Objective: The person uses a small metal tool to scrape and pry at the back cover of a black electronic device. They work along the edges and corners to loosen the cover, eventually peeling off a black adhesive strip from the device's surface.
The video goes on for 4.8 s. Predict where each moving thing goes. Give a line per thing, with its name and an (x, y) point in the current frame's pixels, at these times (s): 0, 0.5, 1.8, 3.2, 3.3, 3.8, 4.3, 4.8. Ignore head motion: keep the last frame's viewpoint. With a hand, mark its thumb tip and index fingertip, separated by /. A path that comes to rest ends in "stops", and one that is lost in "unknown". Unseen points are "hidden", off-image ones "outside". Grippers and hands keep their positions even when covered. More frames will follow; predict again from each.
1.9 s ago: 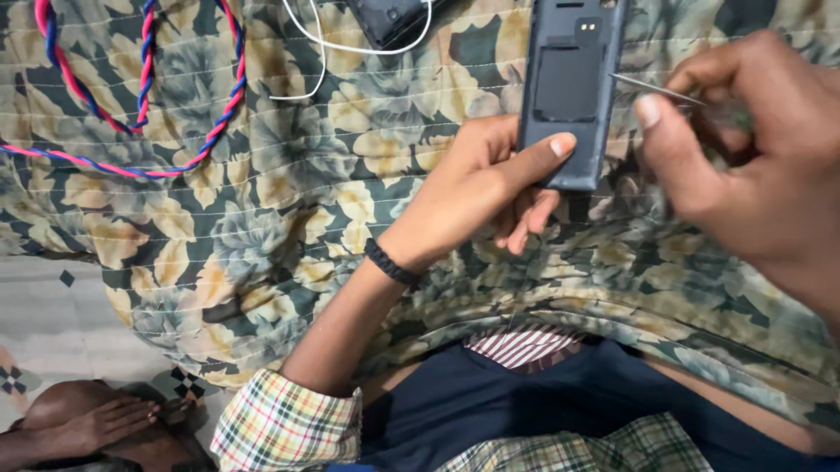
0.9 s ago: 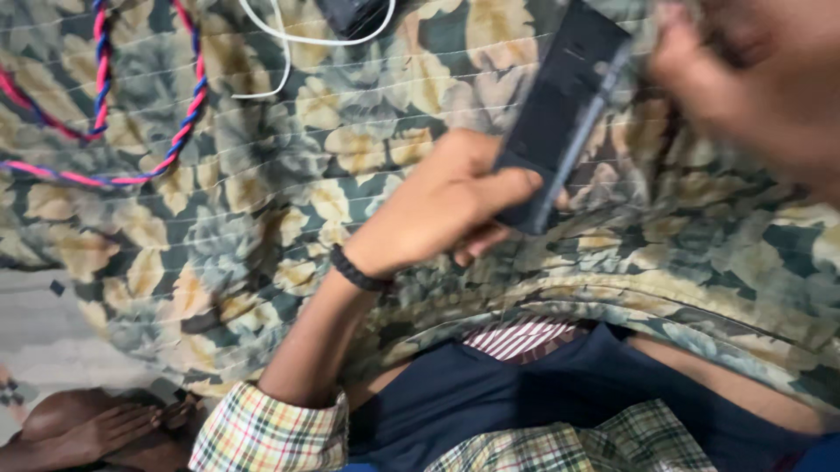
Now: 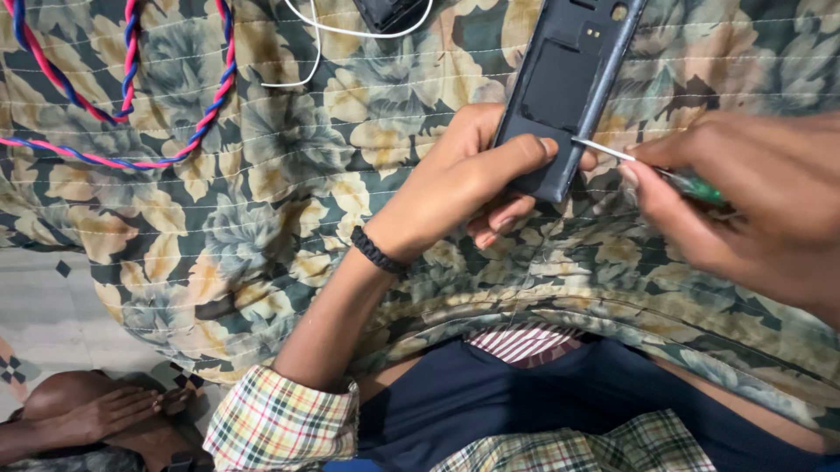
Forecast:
black phone back cover: (566, 84) (560, 84) (570, 79) (557, 65) (559, 65) (554, 64) (553, 67) (547, 63)
small screwdriver with green handle: (654, 169) (633, 152) (583, 146) (615, 136) (614, 134) (603, 127) (600, 129) (592, 122)
left hand: (547, 139)/(582, 162) (573, 159)/(560, 180) (551, 163)/(531, 196) (579, 143)/(549, 201) (583, 140)/(550, 202) (577, 137)/(536, 196) (574, 146)/(550, 191) (570, 140)/(540, 188)
right hand: (639, 199)/(644, 170) (643, 176)/(631, 145) (593, 133)/(607, 132) (626, 129)/(637, 128) (618, 126)/(638, 136) (617, 121)/(617, 110) (611, 116)/(619, 109) (592, 110)/(620, 122)

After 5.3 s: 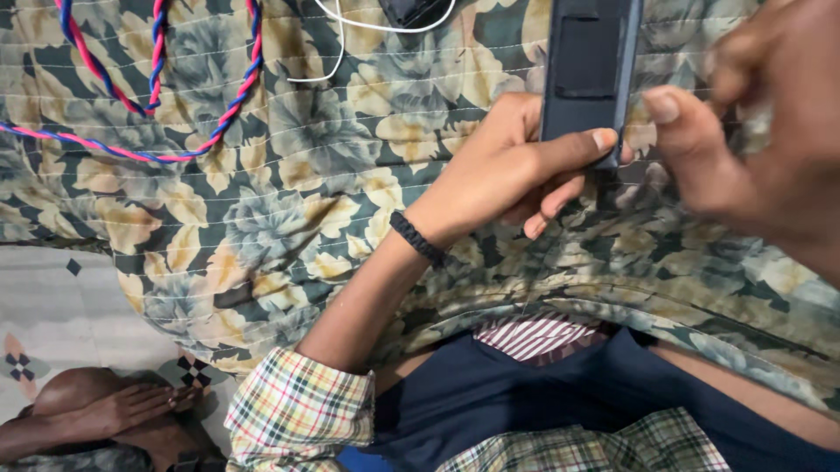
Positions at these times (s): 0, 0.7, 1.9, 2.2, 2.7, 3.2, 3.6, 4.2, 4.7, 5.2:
black phone back cover: (589, 55) (595, 63) (583, 54) (584, 56) (597, 63) (583, 42) (585, 44) (619, 57) (630, 79) (603, 87)
small screwdriver with green handle: (622, 109) (644, 102) (674, 33) (639, 41) (669, 71) hidden hidden hidden hidden hidden
left hand: (604, 135)/(582, 181) (595, 149)/(574, 186) (599, 128)/(567, 184) (596, 123)/(570, 182) (592, 115)/(573, 175) (588, 100)/(606, 145) (593, 108)/(601, 147) (582, 121)/(659, 154) (622, 150)/(640, 171) (592, 196)/(558, 196)
right hand: (654, 110)/(691, 79) (608, 106)/(639, 85) (575, 100)/(648, 38) (587, 76)/(635, 57) (605, 60)/(659, 75) (693, 48)/(732, 37) (725, 23)/(711, 50) (736, 64)/(741, 65) (664, 131)/(686, 93) (611, 145)/(621, 134)

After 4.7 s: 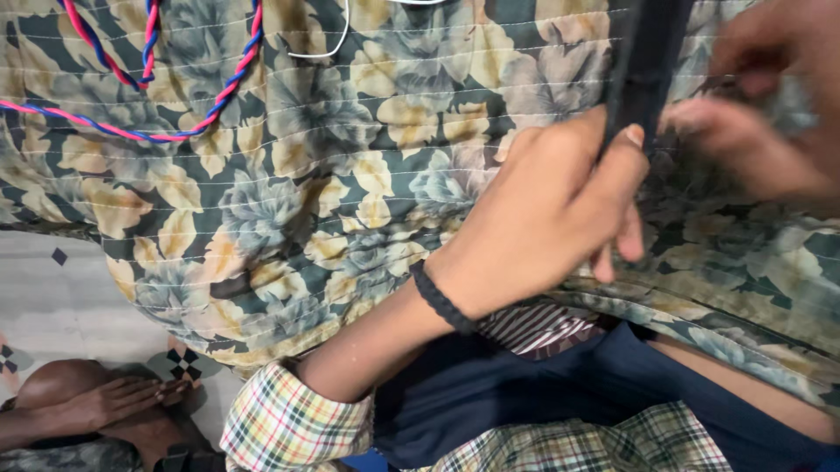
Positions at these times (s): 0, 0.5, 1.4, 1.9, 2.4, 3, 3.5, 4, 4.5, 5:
black phone back cover: (646, 63) (614, 71) (681, 71) (697, 78) (658, 42) (651, 52) (657, 74) (680, 65) (633, 67) (630, 39)
left hand: (636, 141)/(650, 163) (598, 189)/(562, 188) (625, 121)/(650, 78) (632, 140)/(664, 92) (600, 118)/(610, 38) (646, 102)/(620, 46) (614, 91)/(631, 73) (616, 70)/(631, 52) (596, 37)/(603, 32) (585, 42)/(605, 22)
right hand: (671, 119)/(695, 78) (619, 134)/(630, 123) (661, 114)/(680, 124) (671, 126)/(692, 125) (647, 125)/(681, 93) (624, 124)/(633, 124) (611, 116)/(612, 119) (632, 97)/(622, 121) (670, 75)/(648, 118) (660, 89)/(674, 13)

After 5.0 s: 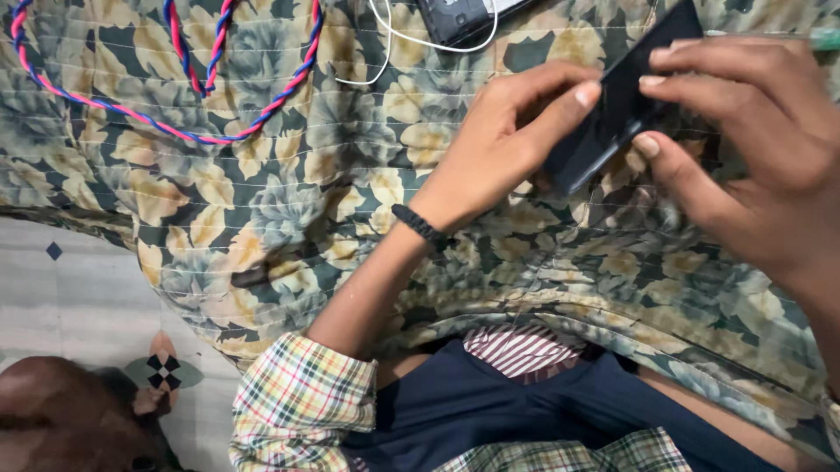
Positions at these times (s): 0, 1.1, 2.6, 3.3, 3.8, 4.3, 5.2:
black phone back cover: (622, 100) (591, 57) (604, 96) (601, 95) (600, 94) (598, 84) (591, 74)
small screwdriver with green handle: (785, 39) (693, 139) (656, 130) (638, 140) (632, 143) (628, 138) (655, 125)
left hand: (588, 99)/(603, 86) (565, 110)/(559, 32) (559, 109)/(575, 73) (560, 108)/(574, 75) (557, 106)/(575, 70) (552, 93)/(566, 67) (556, 94)/(561, 49)
right hand: (645, 139)/(655, 83) (685, 160)/(704, 149) (662, 140)/(650, 128) (660, 146)/(642, 143) (631, 140)/(620, 130) (607, 126)/(614, 142) (632, 125)/(645, 117)

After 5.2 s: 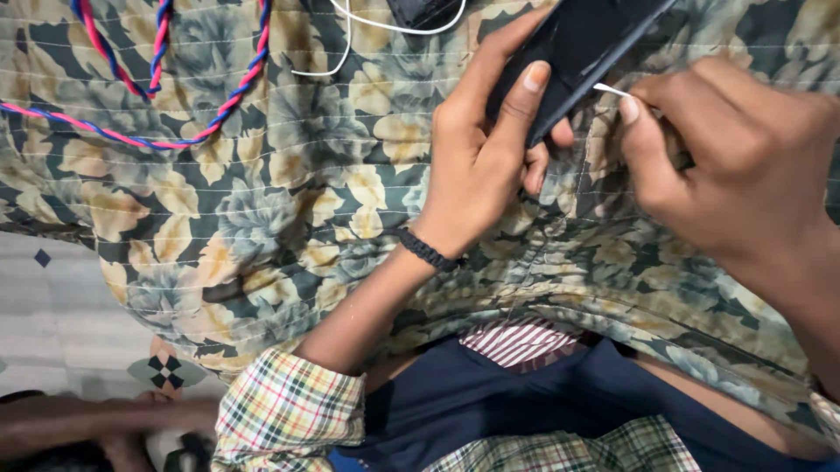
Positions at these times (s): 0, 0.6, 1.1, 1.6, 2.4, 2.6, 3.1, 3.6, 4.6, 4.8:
black phone back cover: (580, 47) (583, 47) (566, 52) (563, 50) (564, 46) (563, 53) (580, 44) (581, 42) (651, 58) (643, 5)
small screwdriver with green handle: (654, 105) (632, 108) (608, 112) (605, 110) (621, 90) (626, 85) hidden hidden outside outside
left hand: (542, 73)/(546, 19) (553, 78)/(554, 13) (533, 79)/(539, 35) (537, 79)/(538, 47) (540, 78)/(542, 42) (534, 76)/(545, 34) (540, 79)/(552, 36) (524, 79)/(548, 34) (544, 40)/(558, 8) (546, 61)/outside
right hand: (627, 104)/(642, 94) (609, 117)/(630, 117) (591, 106)/(601, 106) (583, 93)/(594, 108) (595, 72)/(593, 100) (596, 66)/(598, 92) (739, 19)/outside (594, 105)/(628, 0) (682, 100)/(695, 82) (749, 33)/(744, 25)

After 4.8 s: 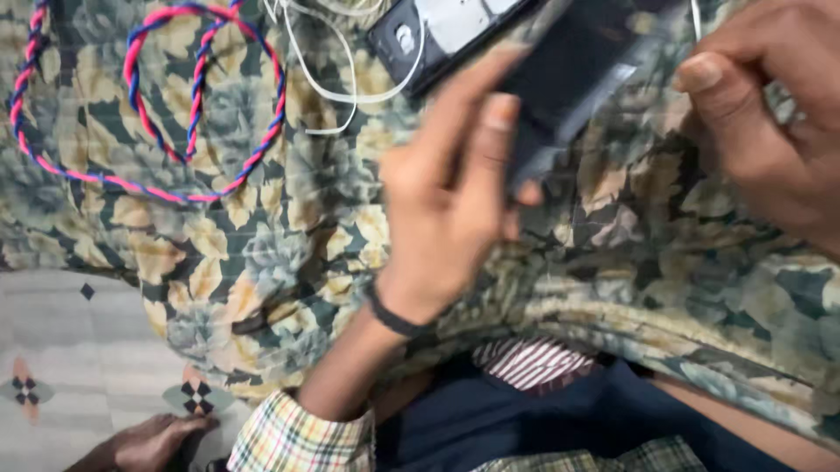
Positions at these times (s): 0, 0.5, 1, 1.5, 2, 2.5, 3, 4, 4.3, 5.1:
black phone back cover: (580, 72) (576, 97) (548, 94) (542, 93) (548, 83) (569, 110) (573, 86) (563, 109) (551, 108) (587, 102)
left hand: (498, 125)/(501, 67) (493, 114)/(536, 99) (496, 116)/(517, 93) (495, 119)/(511, 93) (499, 114)/(518, 83) (521, 159)/(531, 90) (543, 180)/(521, 105) (518, 134)/(537, 113) (513, 133)/(521, 107) (540, 144)/(560, 109)
right hand: (705, 74)/(704, 65) (735, 12)/(705, 35) outside outside (836, 32)/(823, 60) (682, 109)/(698, 101) (563, 147)/(611, 133) (553, 142)/(558, 133) (625, 85)/(598, 119) (583, 110)/(593, 110)

